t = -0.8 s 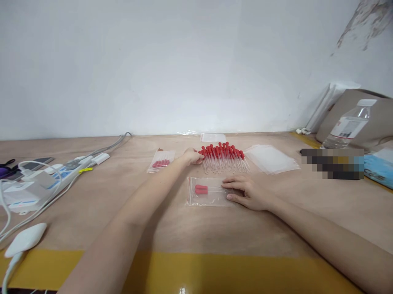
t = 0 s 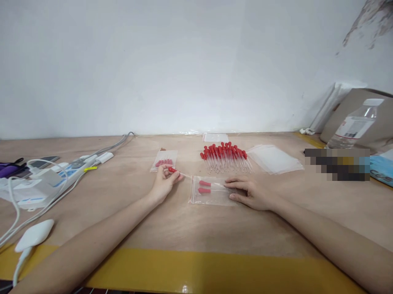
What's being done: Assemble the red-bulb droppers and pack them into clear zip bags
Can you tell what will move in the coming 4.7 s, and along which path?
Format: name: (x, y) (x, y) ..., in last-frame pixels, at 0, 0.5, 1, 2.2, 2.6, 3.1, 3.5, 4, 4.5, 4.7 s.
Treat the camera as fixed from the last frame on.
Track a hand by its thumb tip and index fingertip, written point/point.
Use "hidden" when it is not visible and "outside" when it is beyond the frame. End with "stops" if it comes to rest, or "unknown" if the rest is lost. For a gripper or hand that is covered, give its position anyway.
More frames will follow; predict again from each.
red-bulb dropper: (179, 172) (192, 181) (201, 186) (208, 187) stops
red-bulb dropper: hidden hidden hidden hidden (207, 154) (179, 156) (178, 172) (195, 186) (206, 184) (208, 184)
left hand: (180, 171)/(172, 166) (189, 176)/(185, 174) (193, 189)/(188, 183) (195, 168)/(193, 166) (209, 148)/(207, 149) (175, 147)/(171, 145) (173, 166)/(168, 166) (189, 188)/(186, 184) (197, 184)/(193, 181) (197, 190)/(195, 188)

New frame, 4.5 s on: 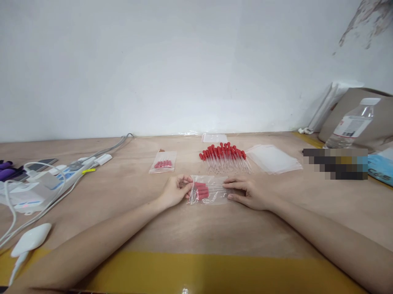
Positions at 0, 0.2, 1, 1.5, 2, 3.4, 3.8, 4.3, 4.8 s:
red-bulb dropper: hidden hidden (205, 157) (178, 164) (177, 181) (197, 189) (193, 190) (203, 190) (205, 192)
left hand: (196, 185)/(191, 183) (196, 192)/(194, 189) (206, 147)/(204, 147) (174, 153)/(171, 153) (172, 172)/(169, 172) (190, 191)/(187, 188) (190, 194)/(191, 192) (195, 185)/(196, 190) (195, 191)/(187, 191)

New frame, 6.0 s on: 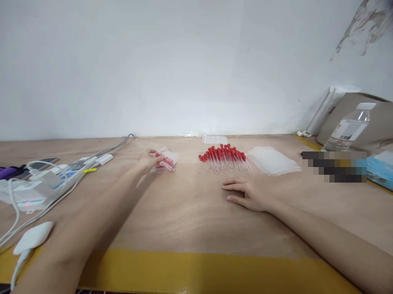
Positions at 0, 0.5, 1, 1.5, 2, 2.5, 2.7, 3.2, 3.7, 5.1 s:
clear zip bag: hidden (267, 156) (261, 147) (217, 195) (218, 194) (218, 192) stops
red-bulb dropper: (203, 161) (203, 161) (203, 161) (203, 161) (196, 159) (186, 177) (187, 178) (188, 177) (203, 192) (206, 189)
left hand: (167, 157)/(159, 154) (179, 173)/(176, 168) (178, 175)/(177, 173) (199, 158)/(196, 159) (194, 151)/(194, 151) (181, 168)/(176, 165) (181, 167)/(176, 165) (182, 168)/(177, 166) (202, 194)/(196, 190) (200, 188)/(200, 188)
right hand: (230, 199)/(222, 189) (258, 158)/(262, 156) (265, 151)/(263, 151) (225, 199)/(214, 188) (224, 206)/(213, 192) (224, 203)/(215, 189) stops

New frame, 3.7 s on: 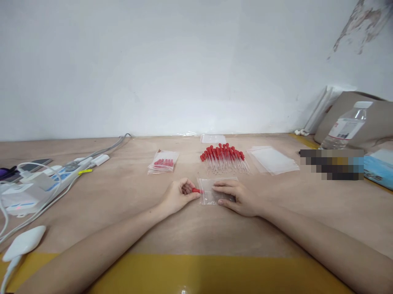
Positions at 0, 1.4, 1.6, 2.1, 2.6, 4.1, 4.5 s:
red-bulb dropper: (202, 192) (206, 189) (206, 191) (206, 196) (207, 196) (211, 193) (211, 193)
red-bulb dropper: hidden hidden hidden hidden hidden (208, 154) (182, 159)
left hand: (201, 194)/(195, 190) (199, 189)/(199, 188) (198, 189)/(196, 187) (202, 195)/(199, 195) (198, 198)/(197, 198) (212, 147)/(210, 146) (178, 152)/(174, 150)
right hand: (221, 203)/(212, 189) (224, 204)/(215, 189) (226, 206)/(218, 186) (232, 207)/(221, 187) (233, 207)/(222, 187) (231, 201)/(221, 186) (230, 202)/(222, 186)

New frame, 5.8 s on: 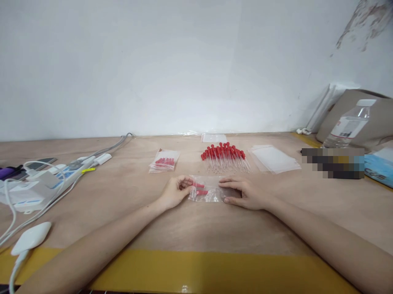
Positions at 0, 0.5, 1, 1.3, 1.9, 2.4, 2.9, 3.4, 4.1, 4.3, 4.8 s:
red-bulb dropper: hidden hidden hidden hidden (204, 151) (203, 147) (173, 176) (181, 175) (203, 180) (203, 180) (208, 185)
left hand: (196, 188)/(194, 183) (194, 192)/(196, 188) (195, 188)/(196, 186) (199, 195)/(196, 192) (208, 150)/(206, 149) (204, 140)/(202, 141) (167, 168)/(163, 164) (177, 173)/(172, 171) (199, 194)/(193, 186) (197, 195)/(196, 183) (194, 196)/(195, 184)

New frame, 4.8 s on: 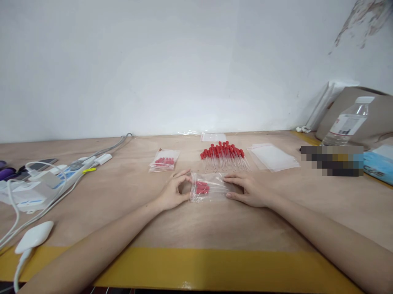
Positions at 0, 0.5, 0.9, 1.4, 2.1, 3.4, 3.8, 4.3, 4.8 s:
red-bulb dropper: hidden hidden (204, 159) (204, 158) (176, 174) (190, 180) (198, 184) (206, 187) (204, 185)
left hand: (194, 195)/(195, 183) (194, 197)/(200, 180) (190, 168)/(189, 169) (203, 150)/(200, 152) (172, 166)/(167, 165) (188, 180)/(182, 178) (196, 185)/(191, 182) (198, 197)/(193, 190) (192, 194)/(190, 190)
right hand: (229, 195)/(222, 180) (229, 196)/(222, 181) (227, 196)/(220, 185) (226, 196)/(219, 184) (226, 196)/(219, 185) (227, 196)/(219, 185) (227, 196)/(220, 185) (230, 193)/(223, 182) (230, 188)/(224, 181)

